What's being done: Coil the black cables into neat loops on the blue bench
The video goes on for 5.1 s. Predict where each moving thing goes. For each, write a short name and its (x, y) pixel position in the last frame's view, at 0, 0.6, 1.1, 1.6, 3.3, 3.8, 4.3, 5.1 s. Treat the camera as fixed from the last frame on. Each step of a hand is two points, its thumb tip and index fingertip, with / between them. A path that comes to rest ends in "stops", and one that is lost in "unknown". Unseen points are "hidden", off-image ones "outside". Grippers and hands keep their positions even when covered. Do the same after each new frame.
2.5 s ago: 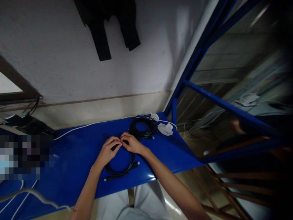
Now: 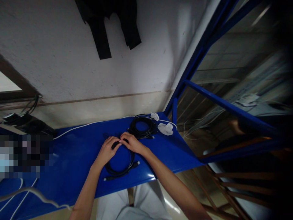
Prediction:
coiled black cable: (120, 160) (119, 159) (104, 161) (97, 151) stops
left hand: (120, 144)/(120, 142) (120, 144)/(123, 143) (104, 149)/(107, 145) (58, 159)/(56, 154) unknown
right hand: (119, 141)/(120, 142) (127, 165)/(126, 149) (114, 176)/(113, 162) (109, 161)/(111, 148) (138, 148)/(136, 141) (144, 138)/(142, 132) (143, 136)/(141, 133) (145, 128)/(144, 125)

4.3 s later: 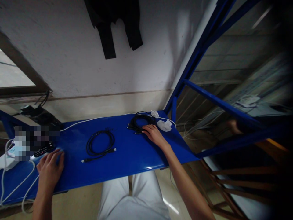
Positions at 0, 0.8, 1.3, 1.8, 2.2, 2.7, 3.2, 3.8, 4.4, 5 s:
coiled black cable: (100, 144) (100, 144) (98, 146) (87, 149) stops
coiled black cable: (143, 122) (144, 119) (152, 103) (145, 111) (144, 119) (129, 149) (129, 149) (126, 144) stops
left hand: (64, 155)/(63, 152) (72, 155)/(72, 150) (96, 162)/(97, 156) (101, 156)/(102, 149) (137, 137)/(142, 135) (126, 169)/(134, 166) (112, 145)/(113, 140) (109, 130)/(108, 129) (107, 130)/(105, 128) (130, 152)/(128, 148)
right hand: (143, 131)/(141, 129) (145, 123)/(145, 121) (156, 108)/(156, 105) (149, 124)/(148, 121) (151, 137)/(150, 133) (132, 161)/(130, 160) (132, 170)/(131, 155) (133, 158)/(129, 155) (132, 159)/(129, 154) (131, 151)/(131, 150)

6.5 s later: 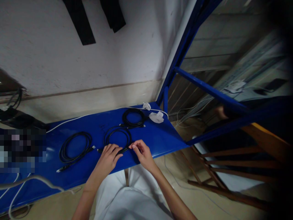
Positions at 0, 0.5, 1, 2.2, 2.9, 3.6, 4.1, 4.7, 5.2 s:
left hand: (122, 154)/(124, 149) (122, 149)/(125, 145) (122, 151)/(125, 147) (123, 150)/(126, 150) (124, 153)/(127, 154) (124, 155)/(128, 151) (123, 156)/(128, 150) (123, 157)/(128, 154) (123, 153)/(126, 153)
right hand: (133, 146)/(133, 146) (127, 152)/(125, 153) (125, 152)/(124, 153) (127, 154)/(125, 153) (129, 152)/(128, 153) (129, 151)/(127, 152) (129, 154)/(126, 153) (128, 155)/(124, 154) (129, 154)/(126, 154)

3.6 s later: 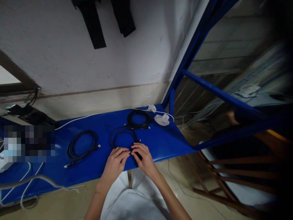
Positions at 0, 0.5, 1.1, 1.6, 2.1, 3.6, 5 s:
coiled black cable: (124, 141) (124, 141) (124, 141) (123, 141) (123, 141) (122, 143) (81, 143)
left hand: (128, 155)/(132, 152) (128, 157)/(133, 151) (127, 157)/(133, 155) (128, 154)/(130, 154) (129, 158)/(132, 156) (123, 162)/(128, 157) (80, 163)/(86, 156)
right hand: (133, 152)/(132, 153) (134, 155)/(130, 154) (133, 156)/(129, 155) (133, 155)/(131, 155) (133, 154)/(131, 154) (129, 160)/(125, 158) (90, 153)/(84, 155)

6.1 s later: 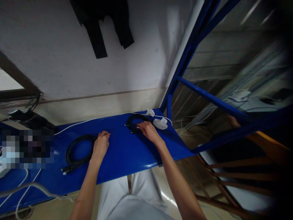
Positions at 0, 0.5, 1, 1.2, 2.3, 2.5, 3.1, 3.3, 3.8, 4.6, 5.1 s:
coiled black cable: (138, 123) (138, 120) (129, 149) (128, 150) (129, 150) (129, 150) (127, 146) stops
left hand: (107, 136)/(111, 135) (107, 137)/(113, 135) (108, 137)/(112, 135) (112, 136)/(113, 134) (125, 135)/(124, 133) (126, 139)/(125, 137) (123, 134)/(123, 131) (123, 133)/(124, 131) (125, 137)/(127, 133) (125, 135)/(126, 134) (125, 134)/(126, 134)
right hand: (138, 127)/(135, 126) (142, 127)/(137, 124) (131, 163)/(124, 160) (126, 168)/(123, 162) (126, 129)/(127, 129) (126, 128)/(128, 128) (127, 130)/(128, 130) stops

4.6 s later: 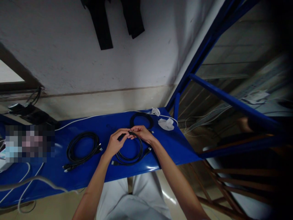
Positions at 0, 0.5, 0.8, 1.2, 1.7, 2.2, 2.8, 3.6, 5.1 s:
right hand: (130, 133)/(129, 131) (131, 132)/(130, 130) (131, 132)/(130, 131) (129, 133)/(129, 133) (129, 134)/(126, 134) (128, 134)/(125, 134) (129, 134)/(126, 136) (129, 137)/(128, 133) (126, 135)/(127, 135)

